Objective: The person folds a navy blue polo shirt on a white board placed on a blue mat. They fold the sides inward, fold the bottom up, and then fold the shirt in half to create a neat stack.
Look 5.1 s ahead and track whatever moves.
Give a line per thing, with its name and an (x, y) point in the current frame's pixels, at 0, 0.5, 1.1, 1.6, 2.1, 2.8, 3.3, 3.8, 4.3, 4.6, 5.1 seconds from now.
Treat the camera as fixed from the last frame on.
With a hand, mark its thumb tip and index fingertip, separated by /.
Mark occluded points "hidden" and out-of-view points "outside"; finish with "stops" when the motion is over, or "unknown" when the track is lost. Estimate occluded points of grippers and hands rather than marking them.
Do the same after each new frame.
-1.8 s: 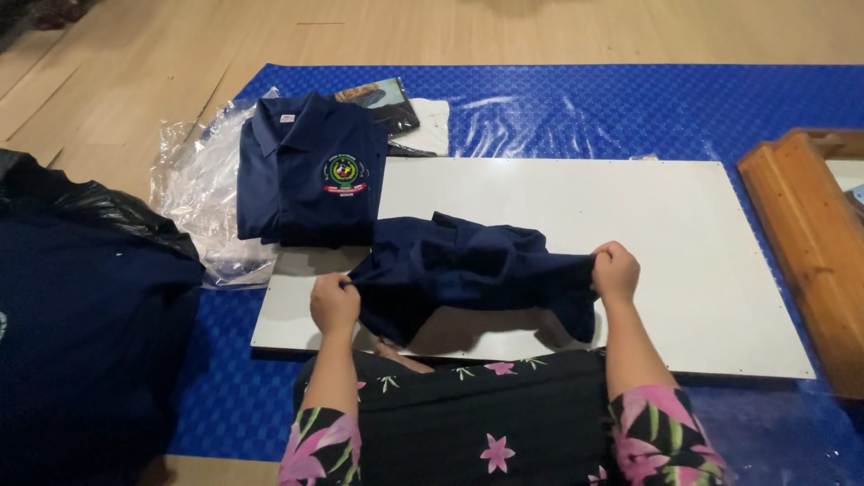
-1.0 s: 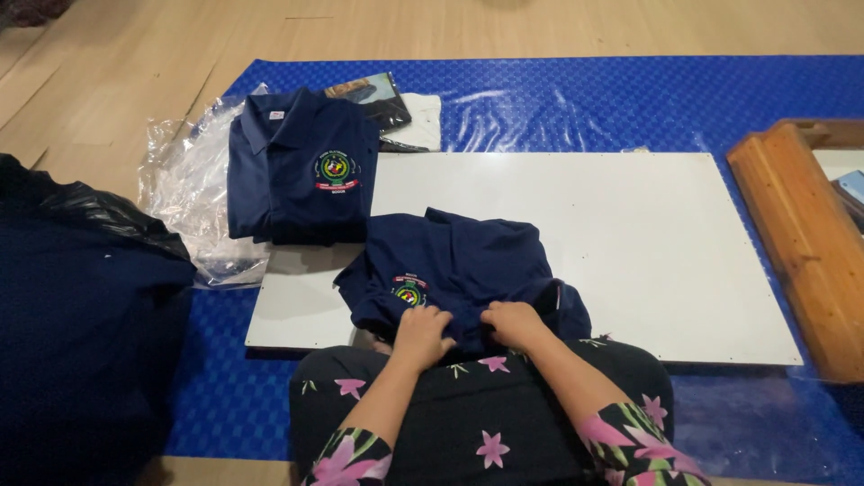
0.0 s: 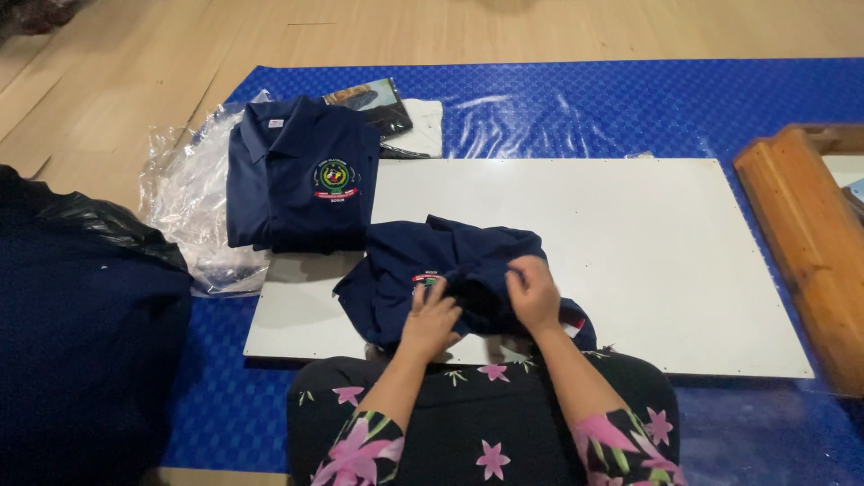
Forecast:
left hand: (459, 337)/(458, 309) (441, 334)/(435, 321) (425, 293)/(421, 292) (398, 317)/(404, 289) (366, 294)/(369, 284) (370, 298)/(369, 294) (363, 293)/(362, 288) (369, 297)/(373, 287) (355, 288)/(364, 275) (382, 304)/(385, 299) (412, 323)/(410, 317)
right hand: (510, 273)/(511, 265) (500, 310)/(501, 304) (511, 286)/(510, 285) (536, 311)/(531, 290) (568, 267)/(568, 262) (537, 307)/(533, 304) (527, 319)/(518, 308) (538, 306)/(532, 306) (570, 319)/(577, 310) (564, 292)/(574, 288) (555, 339)/(561, 326)

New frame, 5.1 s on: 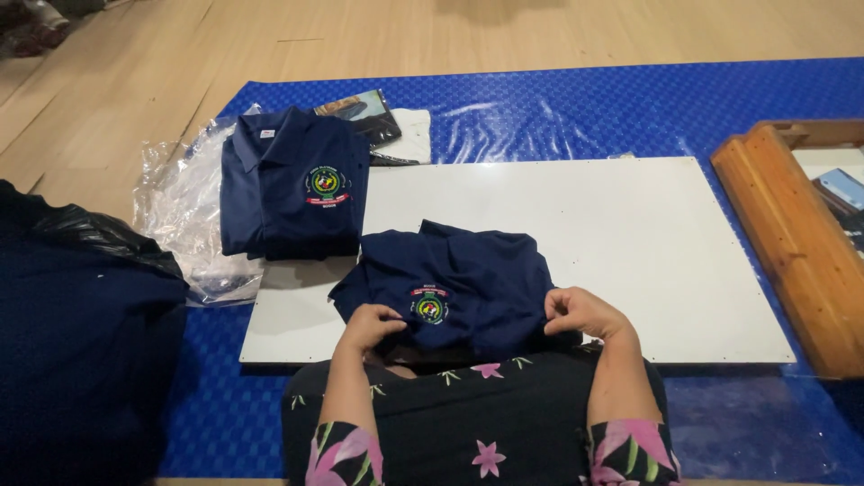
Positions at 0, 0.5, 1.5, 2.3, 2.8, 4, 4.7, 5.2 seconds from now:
navy blue polo shirt: (455, 289) (452, 282) (448, 282) (446, 278) (442, 278) (444, 281) (458, 278) (545, 275)
left hand: (402, 324)/(400, 319) (385, 306)/(380, 298) (433, 279)/(432, 277) (486, 271)/(483, 274) (479, 286)/(475, 281) (415, 343)/(407, 321) (425, 322)/(425, 322) (525, 343)/(524, 348)
right hand: (541, 333)/(546, 321) (537, 290)/(546, 286) (537, 294)/(531, 290) (532, 294)/(526, 288) (531, 286)/(526, 281) (547, 281)/(549, 276) (589, 270)/(595, 267) (677, 206)/(678, 215)

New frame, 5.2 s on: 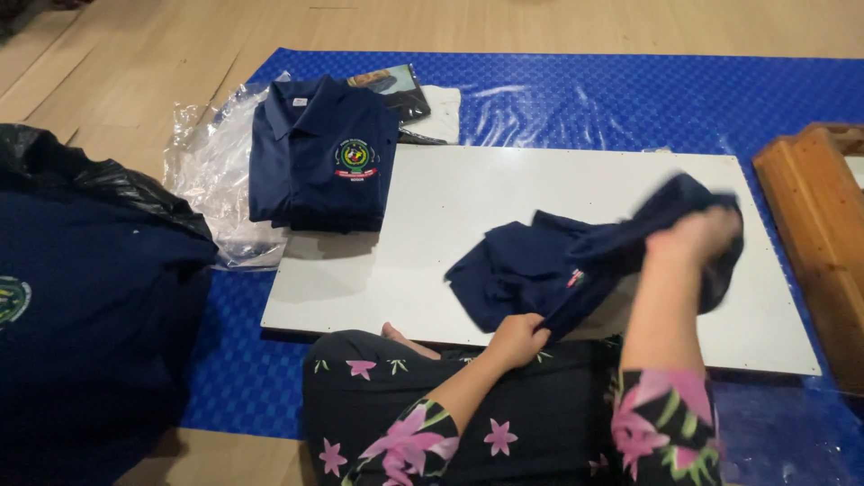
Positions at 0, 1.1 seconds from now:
navy blue polo shirt: (574, 265) (468, 227)
left hand: (546, 331)/(545, 335) (404, 264)/(425, 252)
right hand: (723, 204)/(722, 213) (483, 274)/(476, 267)

